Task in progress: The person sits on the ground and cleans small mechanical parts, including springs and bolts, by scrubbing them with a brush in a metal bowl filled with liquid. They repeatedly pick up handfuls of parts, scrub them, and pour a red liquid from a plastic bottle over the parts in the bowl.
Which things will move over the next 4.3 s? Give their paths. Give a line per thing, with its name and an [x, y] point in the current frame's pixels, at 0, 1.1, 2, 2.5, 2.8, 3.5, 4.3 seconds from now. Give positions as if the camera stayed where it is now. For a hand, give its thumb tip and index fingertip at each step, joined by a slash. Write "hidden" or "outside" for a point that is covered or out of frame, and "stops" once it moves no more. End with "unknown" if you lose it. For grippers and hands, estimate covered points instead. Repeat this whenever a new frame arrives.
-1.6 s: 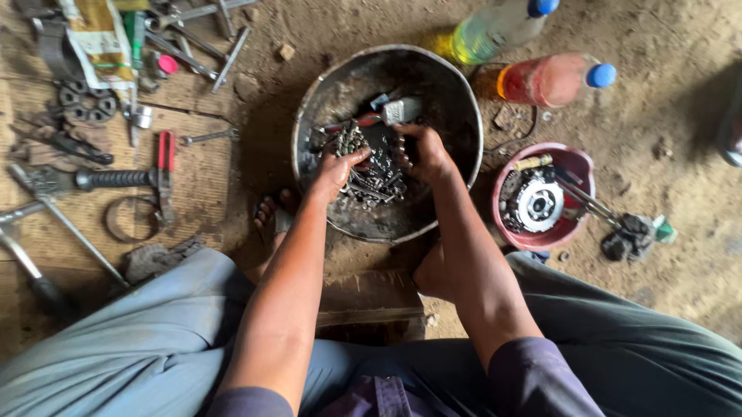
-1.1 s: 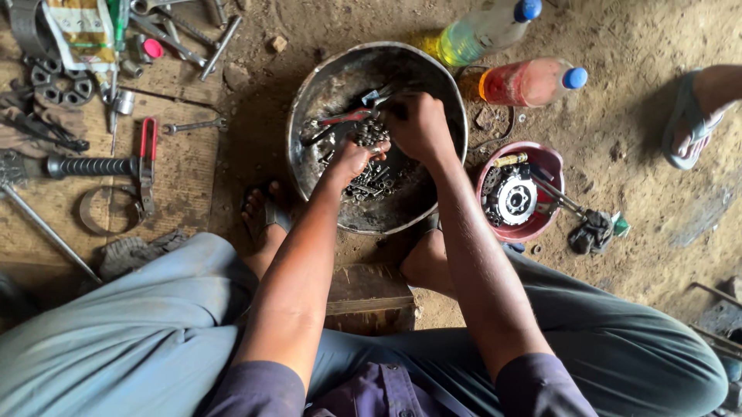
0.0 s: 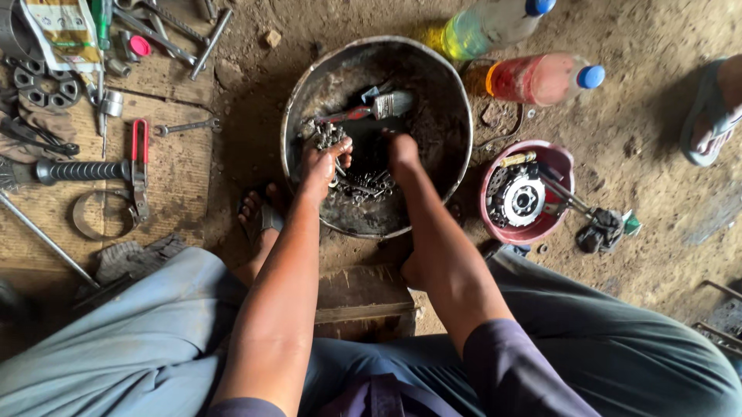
bunch of metal bolts: [328, 139] [356, 133] [379, 137] [363, 130] [348, 127] [345, 129] [351, 135]
red-handled paintbrush: [371, 109] [371, 109] [371, 109] [371, 109] [371, 109] [371, 109] [426, 106]
left hand: [348, 140]/[346, 142] [376, 135]/[370, 136] [391, 149]/[369, 127] [380, 154]/[378, 148] [365, 137]/[358, 150] [358, 136]/[362, 140] [368, 137]/[368, 133]
right hand: [386, 127]/[381, 136] [397, 142]/[415, 136] [393, 127]/[400, 120] [371, 124]/[374, 134] [404, 128]/[419, 122] [363, 132]/[359, 122] [419, 107]/[424, 95]

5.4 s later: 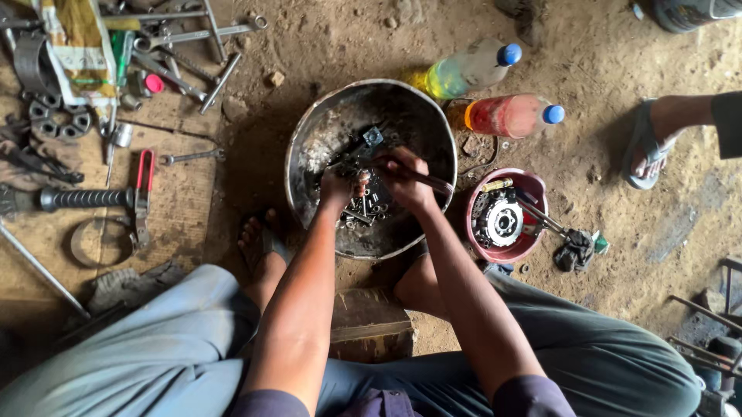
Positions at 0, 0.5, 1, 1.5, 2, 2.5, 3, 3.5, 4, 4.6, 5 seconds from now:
red-handled paintbrush: [400, 170] [393, 164] [387, 168] [385, 173] [399, 177] [390, 156] [407, 155] [392, 161] [381, 194] [385, 173] [402, 182]
left hand: [354, 171]/[357, 175] [359, 173]/[353, 172] [360, 181]/[352, 181] [356, 179]/[356, 181] [358, 183]/[350, 175] [342, 191]/[348, 173] [355, 173]/[360, 158] [364, 181]/[359, 169] [360, 183]/[356, 178] [350, 186]/[337, 174] [351, 168]/[355, 164]
right hand: [380, 171]/[382, 163] [373, 169]/[375, 161] [378, 169]/[369, 163] [366, 178]/[363, 168] [401, 172]/[398, 158] [376, 156]/[369, 150] [383, 165]/[379, 154] [382, 164]/[375, 155] [384, 185]/[382, 181] [375, 160]/[372, 157] [396, 171]/[396, 169]

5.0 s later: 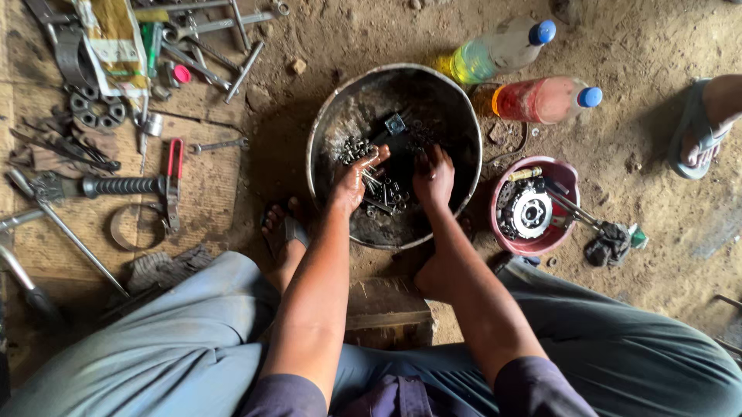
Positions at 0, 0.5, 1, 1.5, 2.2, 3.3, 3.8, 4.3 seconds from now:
bunch of metal bolts: [357, 154] [345, 147] [343, 150] [348, 151] [357, 144] [392, 147] [399, 162] [402, 162]
red-handled paintbrush: [427, 169] [418, 163] [416, 170] [414, 145] [403, 176] stops
plastic bottle with red label and blue cap: [541, 100] [541, 100] [541, 100] [541, 100] [541, 100] [542, 143] [597, 206] [606, 219]
left hand: [374, 153]/[379, 149] [359, 139]/[365, 141] [363, 146]/[365, 143] [361, 164]/[343, 157] [373, 145]/[369, 151] [409, 155]/[409, 147] [416, 173]/[412, 165] [401, 175]/[404, 149]
right hand: [422, 157]/[421, 155] [398, 159]/[400, 160] [407, 164]/[413, 153] [389, 144]/[391, 134] [412, 169]/[418, 161] [532, 142]/[541, 132] [597, 191]/[579, 165] [529, 213]/[591, 188]

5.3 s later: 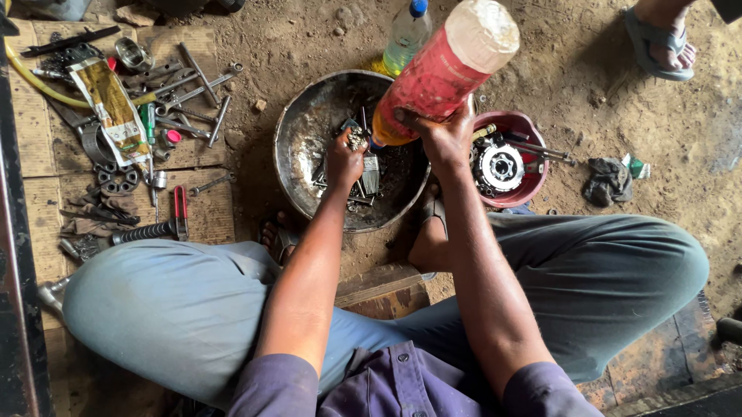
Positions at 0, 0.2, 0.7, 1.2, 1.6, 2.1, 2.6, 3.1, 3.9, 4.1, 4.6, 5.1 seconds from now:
plastic bottle with red label and blue cap: [441, 78] [445, 76] [449, 77] [440, 78] [460, 70] [454, 70] [462, 66] [435, 71] [435, 73] [436, 73] [423, 76] [426, 82]
left hand: [364, 148]/[346, 131] [369, 145]/[362, 142] [368, 145]/[369, 140] [374, 143]/[373, 136] [371, 145]/[371, 138] [377, 152]/[377, 140] [372, 152]/[366, 131] [355, 130]/[362, 125] [353, 124]/[361, 122] [355, 123]/[362, 121] [352, 121]/[357, 118] [350, 119]/[358, 116]
right hand: [402, 114]/[435, 78] [405, 115]/[442, 76] [406, 114]/[442, 76] [400, 119]/[435, 79] [416, 112]/[456, 69] [412, 111]/[450, 68] [419, 109]/[457, 62] [402, 116]/[437, 70] [399, 120]/[432, 74] [397, 117]/[432, 73] [390, 122]/[418, 80] [391, 123]/[419, 81]

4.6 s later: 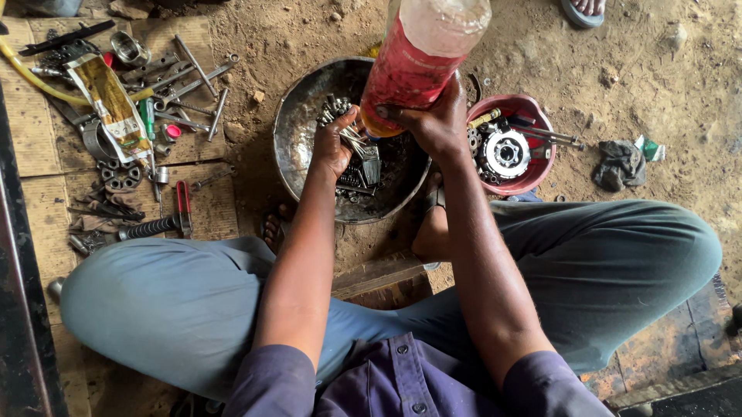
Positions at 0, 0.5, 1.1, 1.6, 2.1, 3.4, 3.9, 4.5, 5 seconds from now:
bunch of metal bolts: [344, 124] [343, 123] [338, 120] [336, 118] [336, 117] [353, 117] [360, 123] [342, 110] [342, 119]
plastic bottle with red label and blue cap: [419, 61] [422, 68] [418, 67] [415, 74] [421, 70] [460, 60] [460, 56] [476, 50] [484, 49]
left hand: [351, 112]/[357, 108] [349, 110]/[358, 107] [343, 107]/[350, 103] [341, 105]/[347, 102] [338, 103]/[346, 102] [368, 126]/[367, 135] [371, 128]/[358, 109] [361, 112]/[362, 115] [358, 115]/[361, 111]
right hand: [386, 112]/[414, 66] [386, 113]/[415, 67] [387, 115]/[412, 67] [386, 121]/[411, 71] [390, 115]/[418, 67] [415, 102]/[449, 55] [416, 101]/[451, 51] [438, 82]/[469, 52] [439, 85]/[473, 53]

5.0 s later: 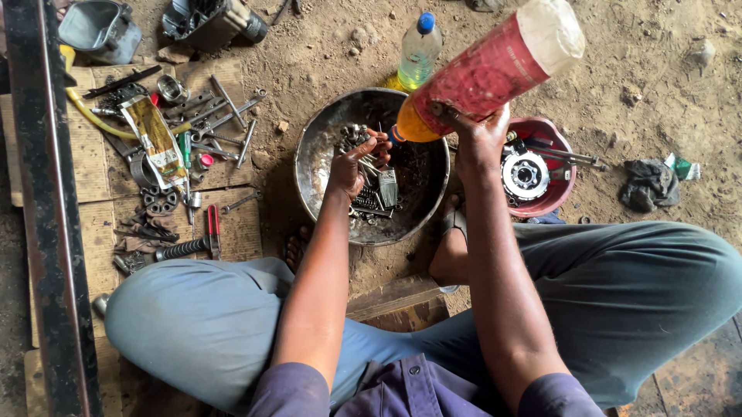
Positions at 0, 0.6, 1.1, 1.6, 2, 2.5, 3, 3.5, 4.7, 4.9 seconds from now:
bunch of metal bolts: [356, 144] [354, 130] [348, 134] [365, 130] [364, 133] [367, 131] [362, 121] [353, 122] [345, 119] [334, 110]
plastic bottle with red label and blue cap: [487, 74] [493, 105] [500, 107] [506, 71] [500, 72] [496, 73] [489, 70] [480, 68] [507, 65] [500, 90]
left hand: [371, 139]/[374, 135] [374, 129]/[379, 133] [345, 114]/[353, 117] [354, 114]/[364, 120] [355, 120]/[366, 123] [363, 118]/[372, 123] [363, 98]/[383, 95] [354, 96]/[364, 89] [347, 93]/[353, 98] [346, 88]/[351, 105]
right hand: [445, 109]/[477, 78] [499, 101]/[474, 93] [514, 104]/[484, 93] [472, 91]/[508, 64] [466, 91]/[506, 55] [460, 92]/[500, 58] [440, 102]/[479, 65] [434, 107]/[473, 69] [469, 96]/[494, 78] [494, 86]/[478, 89]

